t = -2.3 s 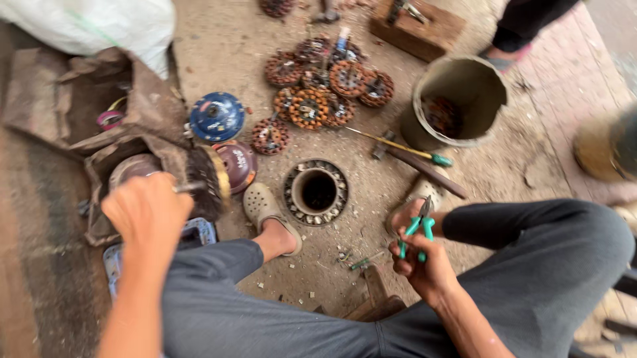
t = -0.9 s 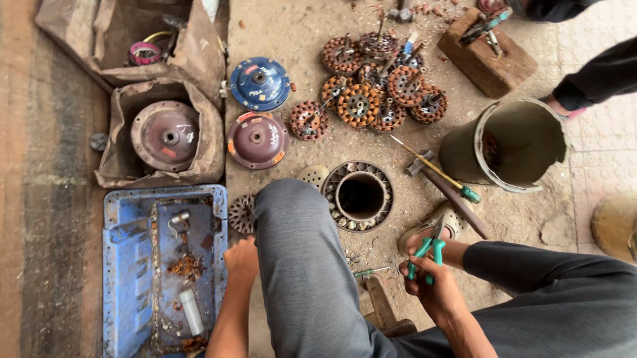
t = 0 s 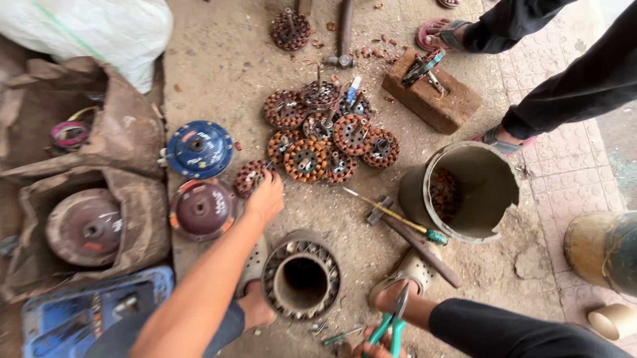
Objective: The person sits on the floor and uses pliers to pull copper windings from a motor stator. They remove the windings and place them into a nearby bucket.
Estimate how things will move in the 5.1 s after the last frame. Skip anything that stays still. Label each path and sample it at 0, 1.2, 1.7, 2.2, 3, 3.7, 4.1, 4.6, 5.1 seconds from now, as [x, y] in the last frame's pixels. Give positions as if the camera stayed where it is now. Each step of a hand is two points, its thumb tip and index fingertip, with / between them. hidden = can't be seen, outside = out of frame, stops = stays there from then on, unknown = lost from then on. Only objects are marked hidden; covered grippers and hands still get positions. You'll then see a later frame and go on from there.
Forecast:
green-handled pliers: [393, 323] [378, 327] [377, 325] [377, 322] [389, 342] [361, 343] [366, 330] [362, 330] [354, 320]
stator with orange copper coils: [308, 159] [308, 159] [308, 161] [292, 191] [324, 306] [313, 283] [314, 271] stops
small reddish-brown stator: [256, 179] [258, 194] stops
left hand: [274, 199]/[272, 188] [232, 196]/[233, 194] [307, 178]/[303, 168] [266, 180]/[271, 179] [304, 300]/[304, 298] [294, 319]/[301, 238] [311, 314]/[320, 227] [314, 310]/[324, 228] [315, 313]/[324, 231]
right hand: [371, 348]/[370, 334] [352, 350]/[355, 341] unknown

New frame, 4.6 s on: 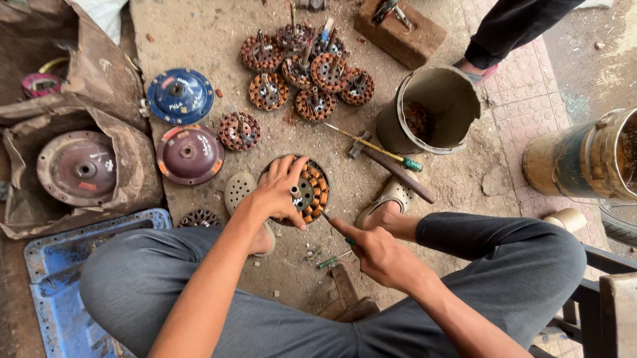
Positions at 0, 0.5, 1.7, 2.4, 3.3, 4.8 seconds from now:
green-handled pliers: [343, 233] [336, 224] [337, 227] [348, 236] [357, 211] [348, 212]
right hand: [362, 255]/[341, 218] [368, 256]/[335, 219] [364, 260]/[336, 221] [347, 240]/[333, 238] [360, 223]/[367, 197] [352, 229]/[354, 220]

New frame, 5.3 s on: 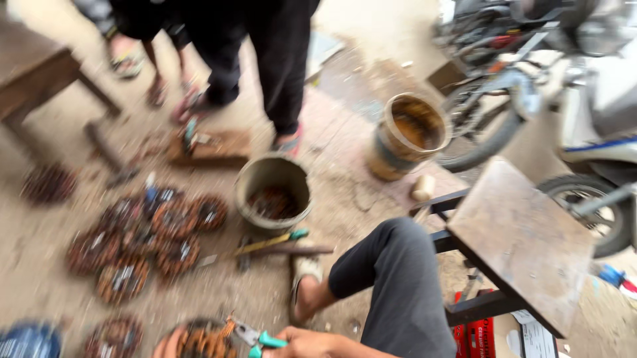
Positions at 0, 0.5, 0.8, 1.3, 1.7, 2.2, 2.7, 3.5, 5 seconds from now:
green-handled pliers: [259, 340] [293, 254] [308, 215] [295, 283] [246, 342] [268, 342] [263, 336] [258, 333] [258, 353]
stator with orange copper coils: [207, 343] outside outside outside outside outside outside outside outside
copper winding piece: [228, 327] [274, 231] [294, 189] hidden hidden hidden hidden hidden hidden
left hand: outside/[184, 303] outside/[175, 319] outside/[178, 331] outside/[178, 332] outside/[174, 329] outside/[177, 327] outside/[176, 326] outside/[176, 325] outside/[181, 331]
right hand: [266, 354]/outside [304, 277]/[294, 263] [314, 236]/[309, 207] [303, 296]/[296, 281] [276, 351]/[235, 343] [290, 346]/[250, 348] [274, 347]/[246, 331] [265, 340]/[243, 332] outside

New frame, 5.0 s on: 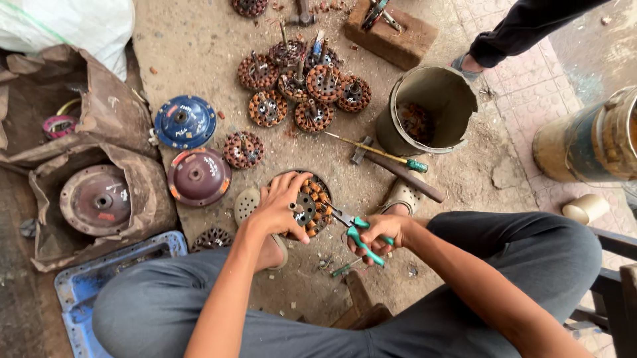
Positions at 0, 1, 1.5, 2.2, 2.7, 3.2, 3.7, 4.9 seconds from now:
green-handled pliers: [356, 230] [351, 230] [349, 224] [363, 237] [363, 197] [366, 231] [475, 132] [330, 241]
copper winding piece: hidden [324, 200] [331, 204] [334, 207] [332, 206] [337, 210] hidden hidden
left hand: [302, 244]/[309, 173] [298, 194]/[289, 176] [300, 195]/[296, 176] [300, 198]/[300, 178] [303, 198]/[300, 177] [302, 198]/[300, 177] [300, 194]/[299, 174] [287, 186]/[297, 168]
right hand: [358, 235]/[351, 246] [352, 226]/[347, 244] [366, 237]/[347, 206] [361, 235]/[342, 239] [373, 221]/[344, 194] [366, 230]/[347, 235] [457, 157]/[455, 148] [324, 263]/[324, 232]

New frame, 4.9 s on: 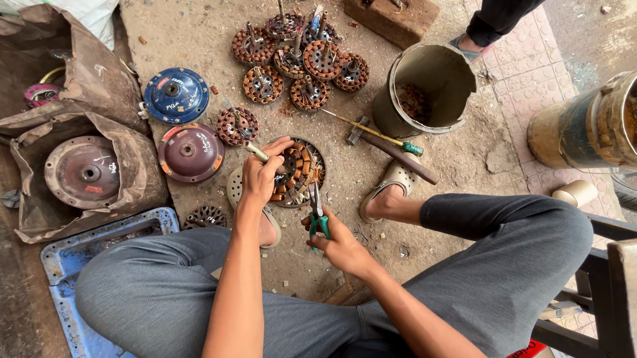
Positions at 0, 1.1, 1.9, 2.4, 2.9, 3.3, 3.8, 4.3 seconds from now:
green-handled pliers: [318, 217] [434, 157] [328, 174] [448, 132] [353, 216] [330, 192] [329, 194] [315, 185]
right hand: [312, 238]/[313, 208] [425, 153]/[433, 148] [327, 182]/[333, 176] [423, 134]/[424, 135] [347, 233]/[341, 205] [334, 212]/[328, 170] [328, 214]/[324, 176] [304, 172]/[304, 177]

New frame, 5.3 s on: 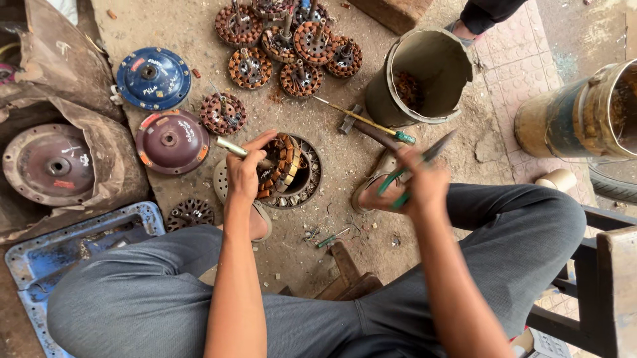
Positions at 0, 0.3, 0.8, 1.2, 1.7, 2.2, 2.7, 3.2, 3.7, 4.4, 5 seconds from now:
green-handled pliers: [416, 167] [438, 138] [361, 213] [334, 238] hidden hidden hidden [344, 196] [426, 96] [339, 228] [340, 230]
stator with orange copper coils: [276, 166] [276, 168] [283, 174] [278, 177] [278, 155] [274, 143] [267, 143] [272, 153] [293, 177] [277, 176] [285, 181]
left hand: [259, 154]/[271, 136] [261, 154]/[272, 135] [273, 162]/[285, 144] [277, 163]/[283, 149] [280, 144]/[285, 132] [275, 135]/[280, 124] [269, 134]/[276, 122] [270, 142]/[278, 127] [294, 170]/[298, 155] [278, 159]/[266, 146] [299, 162]/[295, 146]
right hand: [403, 149]/[403, 151] [441, 115]/[437, 122] [361, 216]/[347, 201] [344, 240]/[346, 234] [300, 201]/[298, 194] [289, 202]/[288, 200] [314, 214]/[318, 213] [335, 182]/[336, 185] [412, 84]/[419, 85] [339, 233]/[328, 214] [346, 245]/[339, 220]

